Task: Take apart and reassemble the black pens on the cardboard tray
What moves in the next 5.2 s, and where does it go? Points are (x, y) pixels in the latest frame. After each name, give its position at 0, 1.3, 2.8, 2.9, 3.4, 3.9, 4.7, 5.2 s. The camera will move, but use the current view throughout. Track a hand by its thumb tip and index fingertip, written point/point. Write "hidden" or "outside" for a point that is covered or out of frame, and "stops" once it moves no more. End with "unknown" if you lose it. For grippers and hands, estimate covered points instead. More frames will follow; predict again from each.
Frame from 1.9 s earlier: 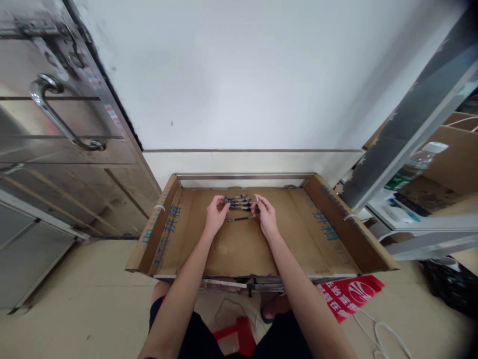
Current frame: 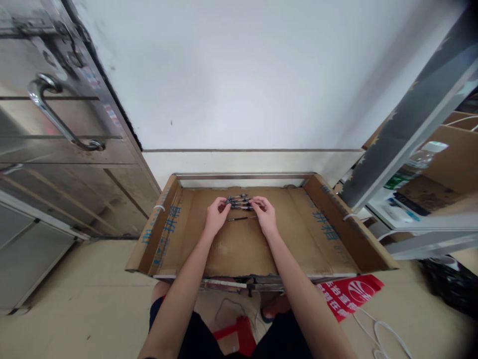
black pen: (242, 202) (241, 202) (242, 202) (242, 202) (259, 204) (261, 209) (269, 216) (269, 216)
short black pen piece: hidden hidden hidden hidden (219, 204) (213, 207) stops
left hand: (230, 205)/(228, 203) (227, 203)/(228, 199) (228, 205)/(228, 201) (228, 204)/(228, 201) (226, 203)/(224, 201) (216, 207)/(216, 206) (223, 205)/(225, 202) (236, 217)/(235, 219)
right hand: (253, 203)/(254, 199) (255, 202)/(253, 196) (254, 203)/(254, 200) (255, 203)/(253, 200) (258, 203)/(255, 198) (262, 209)/(259, 205) (247, 212)/(241, 211) (251, 210)/(245, 213)

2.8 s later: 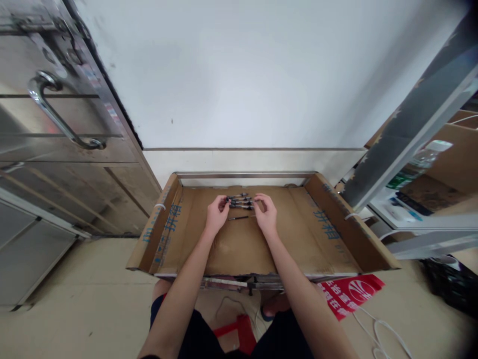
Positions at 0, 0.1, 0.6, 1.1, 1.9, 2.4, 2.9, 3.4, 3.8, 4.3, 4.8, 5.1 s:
black pen: (243, 201) (243, 201) (261, 203) (263, 208) (270, 215) (270, 215) (270, 215) (270, 215) (270, 215) hidden hidden hidden
thin pen refill: (239, 217) (239, 217) (239, 217) (239, 217) (239, 217) (241, 216) (240, 210) (239, 207) stops
short black pen piece: hidden hidden (220, 202) (214, 206) (213, 208) (213, 209) (213, 209) hidden hidden hidden hidden hidden
left hand: (229, 203)/(229, 200) (229, 203)/(229, 200) (227, 202)/(225, 200) (217, 206)/(216, 205) (224, 204)/(226, 201) (237, 216)/(236, 218) (236, 212)/(237, 214) (235, 207)/(234, 204) (234, 205)/(233, 204) (231, 201)/(231, 208) (230, 201)/(229, 200) (227, 198)/(229, 202)
right hand: (256, 202)/(255, 199) (256, 202)/(254, 199) (259, 202)/(256, 197) (263, 208)/(260, 204) (248, 211)/(242, 210) (252, 209)/(245, 212) (248, 211)/(241, 210) (244, 211)/(239, 210) (246, 207)/(242, 205) (254, 202)/(248, 201) (260, 199)/(253, 198) (260, 198)/(253, 198)

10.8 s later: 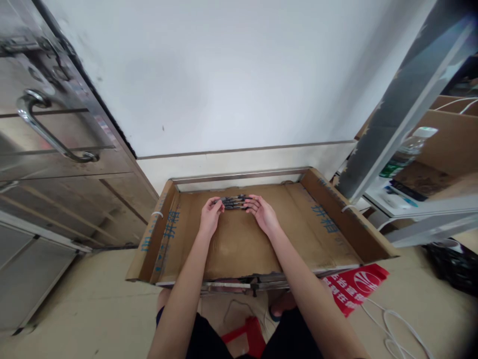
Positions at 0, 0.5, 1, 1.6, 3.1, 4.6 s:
black pen: hidden hidden hidden (261, 206) (256, 202) (248, 202)
right hand: (258, 197)/(250, 197) (259, 197)/(250, 197) (250, 202)/(242, 201) (259, 204)/(258, 199) (254, 199)/(252, 199) (255, 198)/(250, 200)

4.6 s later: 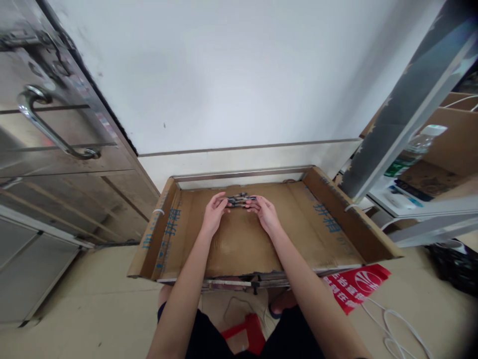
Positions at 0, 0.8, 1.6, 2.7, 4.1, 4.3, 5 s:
black pen: (249, 200) (245, 200) (244, 200) (245, 200) (244, 200) (245, 201) (243, 218)
left hand: (227, 201)/(226, 195) (224, 199)/(225, 204) (227, 200)/(227, 201) (227, 200)/(227, 200) (227, 200)/(227, 201) (230, 202)/(229, 205) (240, 220)/(241, 219)

